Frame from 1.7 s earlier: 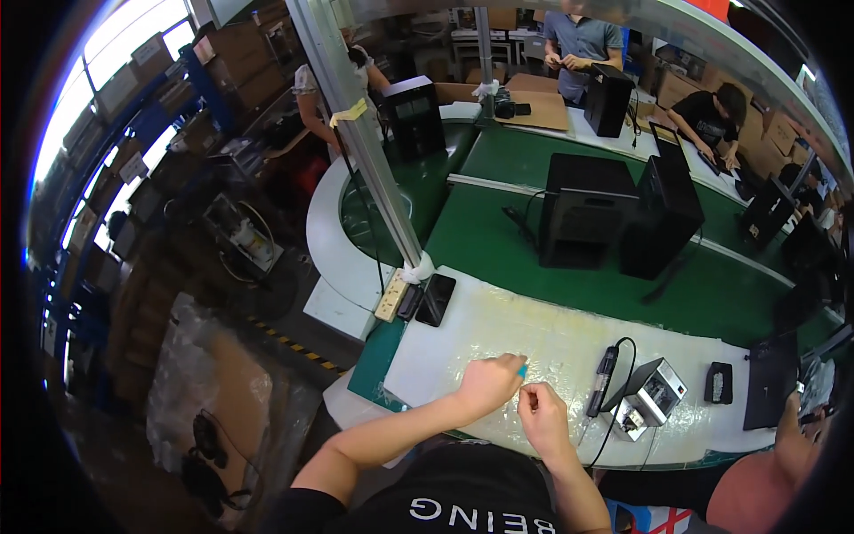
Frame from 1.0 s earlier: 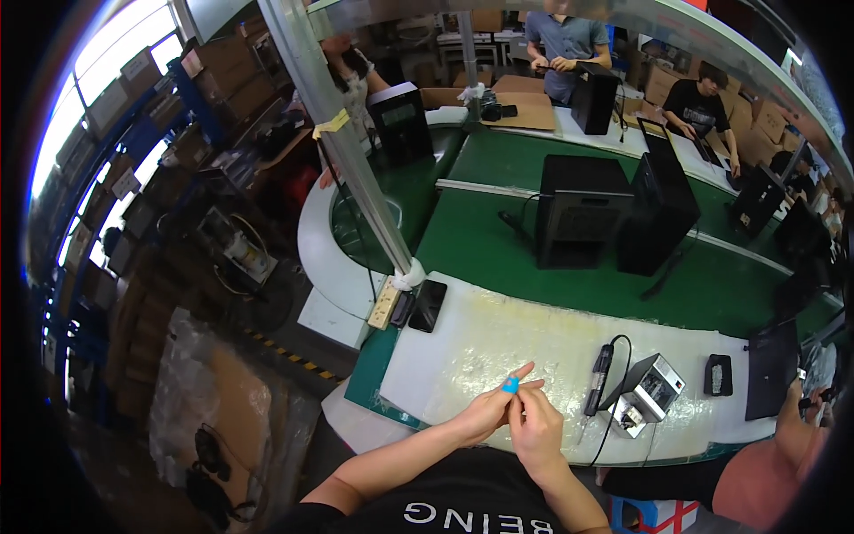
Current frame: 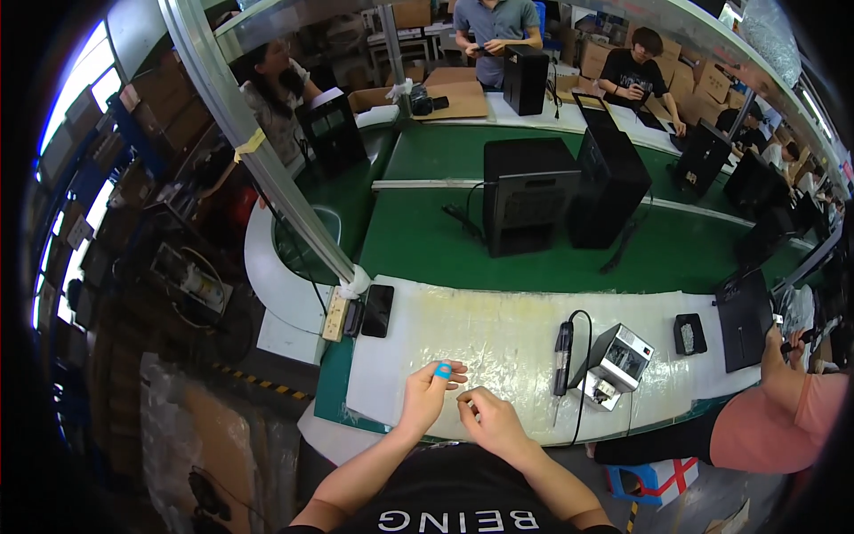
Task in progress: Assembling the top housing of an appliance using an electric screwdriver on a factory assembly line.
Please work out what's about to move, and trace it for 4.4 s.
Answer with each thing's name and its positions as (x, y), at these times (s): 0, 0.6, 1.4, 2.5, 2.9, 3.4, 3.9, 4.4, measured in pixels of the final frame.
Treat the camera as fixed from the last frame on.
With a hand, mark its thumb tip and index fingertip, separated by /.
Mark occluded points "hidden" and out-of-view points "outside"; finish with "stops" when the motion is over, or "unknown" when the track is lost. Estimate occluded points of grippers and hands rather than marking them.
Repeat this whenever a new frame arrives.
left hand: (447, 361)/(460, 364) (458, 351)/(458, 340) (473, 381)/(478, 378) (422, 422)/(430, 421) (420, 422)/(427, 424) (422, 401)/(427, 403) (418, 413)/(421, 416) (418, 410)/(425, 406)
right hand: (463, 408)/(465, 404) (471, 384)/(471, 377) (464, 388)/(460, 388) (459, 187)/(463, 159) (454, 242)/(456, 236) (491, 390)/(495, 374) (487, 399)/(492, 380) (488, 397)/(493, 380)

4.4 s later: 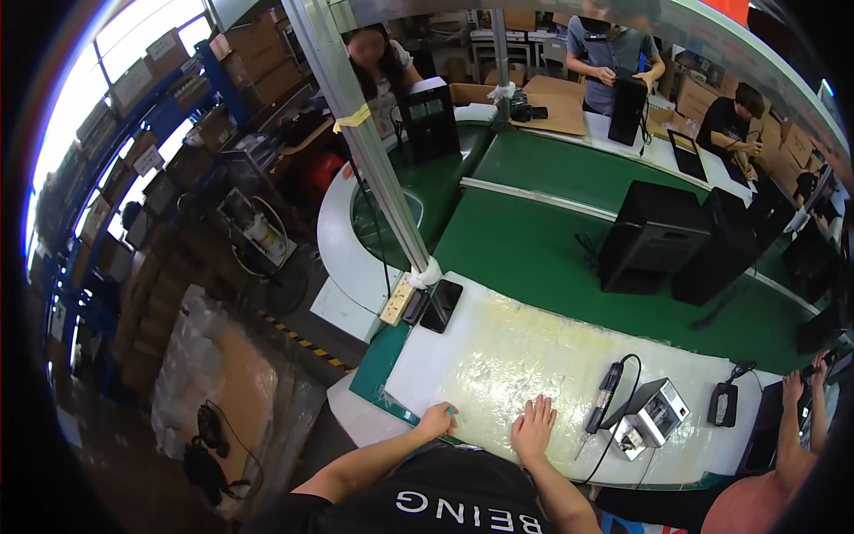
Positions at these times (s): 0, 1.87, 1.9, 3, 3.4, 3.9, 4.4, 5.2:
black appliance with ribbed vented housing: (627, 111) (627, 111) (627, 111) (627, 111) (627, 111) (533, 214) (534, 213) (472, 382)
left hand: (451, 414)/(458, 411) (471, 408)/(469, 405) (466, 407)/(464, 405) (436, 398)/(442, 400) (444, 397)/(449, 398) (590, 178)/(582, 158) (577, 175)/(569, 145) (401, 386)/(390, 346)
right hand: (521, 419)/(531, 403) (499, 413)/(501, 413) (500, 411)/(501, 412) (513, 416)/(520, 402) (515, 421)/(522, 406) (512, 424)/(517, 412) (515, 422)/(519, 409) (570, 389)/(558, 379)

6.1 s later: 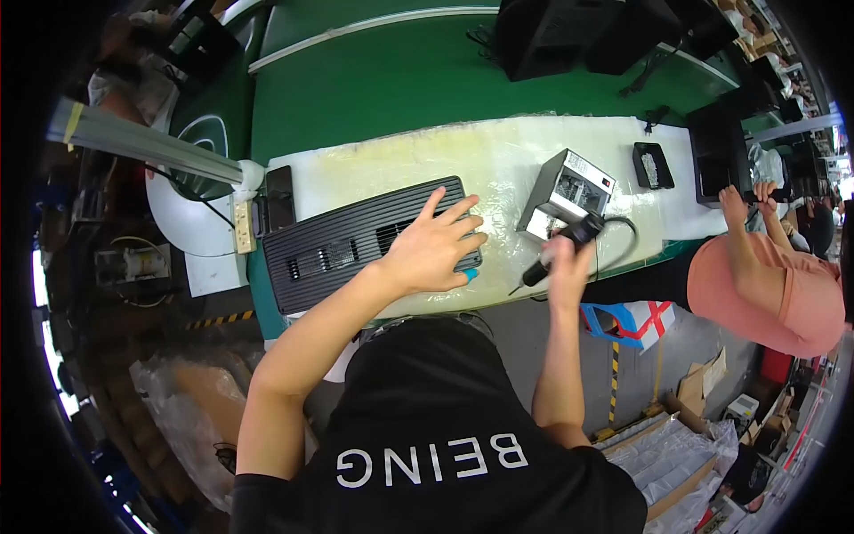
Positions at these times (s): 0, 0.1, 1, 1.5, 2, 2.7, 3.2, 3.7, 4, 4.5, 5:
black appliance with ribbed vented housing: (371, 246) (373, 244) (371, 248) (366, 252) (368, 251) (382, 241) (371, 248) (364, 249) (368, 249) (390, 237) (414, 221)
black corded electric screwdriver: (560, 250) (590, 266) (588, 304) (520, 282) (521, 284) (598, 255) (415, 353) (337, 322) (327, 322) (619, 275) (594, 252)
left hand: (466, 274)/(485, 237) (467, 273)/(482, 242) (474, 274)/(482, 242) (475, 275)/(482, 244) (476, 275)/(482, 244) (430, 285)/(438, 235) (395, 289)/(399, 249) (394, 288)/(399, 249) (395, 289)/(399, 251) (410, 282)/(408, 240) (385, 291)/(381, 251)
right hand: (559, 241)/(573, 225) (592, 263)/(607, 242) (597, 326)/(662, 279) (521, 326)/(604, 245) (518, 324)/(587, 241) (601, 248)/(614, 237) (458, 425)/(532, 334) (372, 367)/(382, 282) (360, 359)/(356, 280) (645, 273)/(657, 255) (595, 247)/(623, 240)

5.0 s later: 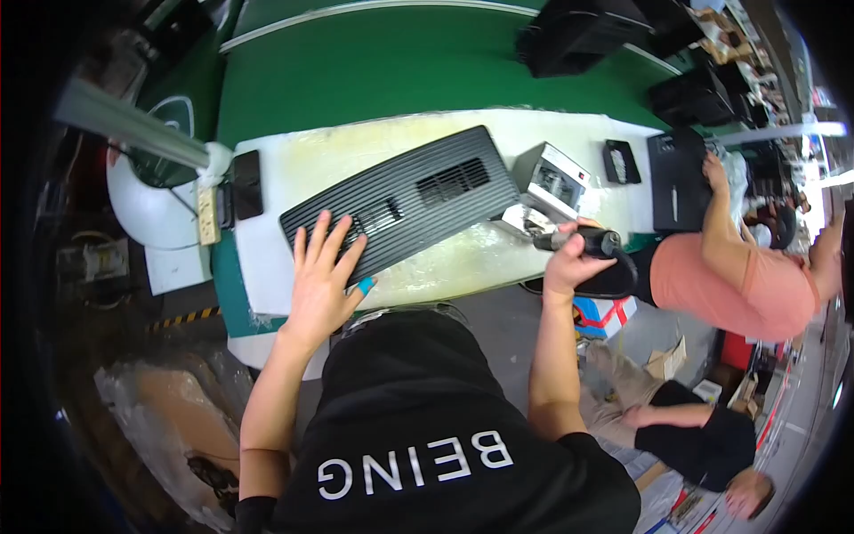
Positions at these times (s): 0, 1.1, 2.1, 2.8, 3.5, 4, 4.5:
black appliance with ribbed vented housing: (400, 207) (380, 218) (393, 202) (374, 250) stops
black corded electric screwdriver: (579, 242) (282, 351) (509, 259) (505, 262) (586, 237) (584, 157) (547, 152)
left hand: (365, 280)/(363, 238) (334, 294)/(341, 260) (319, 262)/(302, 241) (278, 243)/(247, 234) (458, 206)/(455, 182) (460, 208)/(462, 189) (457, 208)/(460, 188)
right hand: (580, 236)/(605, 231) (306, 402)/(255, 317) (514, 238)/(504, 231) (507, 238)/(491, 224) (580, 232)/(613, 222) (597, 178)/(649, 115) (530, 165)/(577, 106)

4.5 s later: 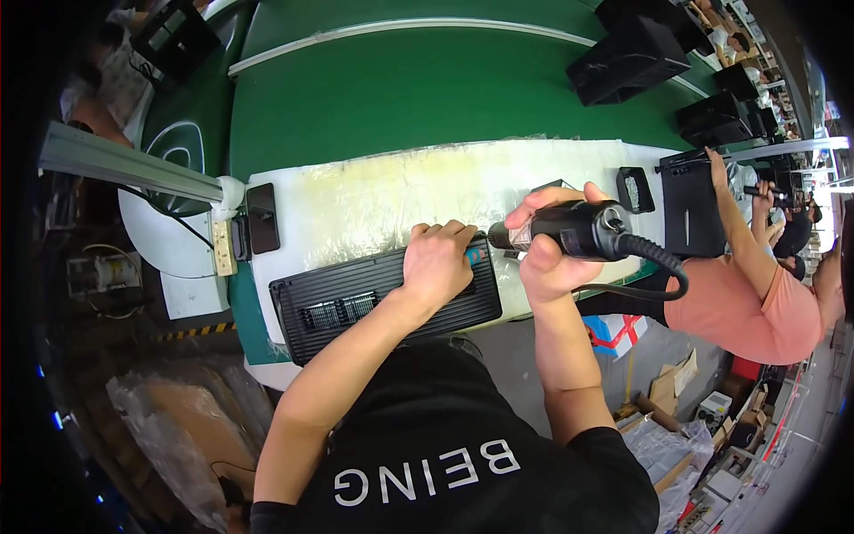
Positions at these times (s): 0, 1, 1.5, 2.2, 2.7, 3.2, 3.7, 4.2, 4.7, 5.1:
black appliance with ribbed vented housing: (387, 295) (402, 285) (403, 295) (402, 297) (405, 288) (425, 278) (417, 288) (412, 292) (421, 284) (422, 274)
black corded electric screwdriver: (560, 232) (595, 297) (469, 295) (413, 268) (642, 307) (591, 300) (353, 324) (279, 291) (288, 262) (643, 308)
left hand: (470, 253)/(473, 233) (389, 262)/(380, 238) (394, 260)/(394, 250) (389, 268)/(397, 249) (387, 257)/(384, 243) (343, 270)/(326, 237) (358, 283)/(338, 261) (361, 281)/(341, 259) (356, 278)/(338, 256) (335, 284)/(317, 251)
right hand: (543, 253)/(593, 175) (597, 292)/(618, 274) (499, 355)/(555, 212) (372, 300)/(406, 202) (647, 314)/(667, 282) (592, 295)/(609, 278) (387, 401)/(392, 242) (281, 334)/(256, 237) (281, 320)/(273, 213) (664, 309)/(666, 287)

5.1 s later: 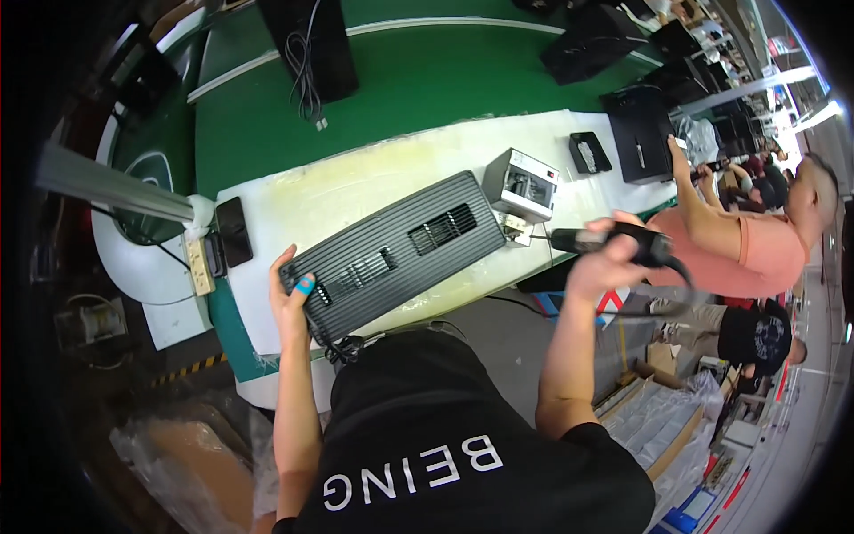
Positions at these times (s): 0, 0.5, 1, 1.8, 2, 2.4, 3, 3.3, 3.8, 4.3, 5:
black appliance with ribbed vented housing: (394, 256) (392, 259) (407, 261) (409, 258) (409, 256) (414, 250) (393, 261) (365, 214) (249, 92) (255, 69) (265, 61)
black corded electric screwdriver: (611, 243) (560, 244) (313, 239) (260, 254) (264, 260) (480, 170) (524, 261) (512, 266) (478, 260) (456, 241) (449, 198)
left hand: (312, 277)/(292, 250) (311, 278)/(292, 258) (332, 274)/(311, 256) (332, 269)/(309, 251) (333, 272)/(309, 253) (312, 271)/(302, 253) (307, 268)/(316, 278) (269, 225)/(264, 220) (229, 40)/(252, 8) (233, 74)/(249, 34) (264, 334)/(246, 335)
right hand: (631, 236)/(630, 221) (557, 234)/(576, 217) (280, 311)/(266, 153) (243, 313)/(206, 227) (245, 322)/(212, 233) (518, 179)/(453, 58) (544, 215)/(512, 225) (536, 218)/(497, 229) (495, 215)/(467, 224) (450, 206)/(451, 211) (402, 219)/(407, 195)

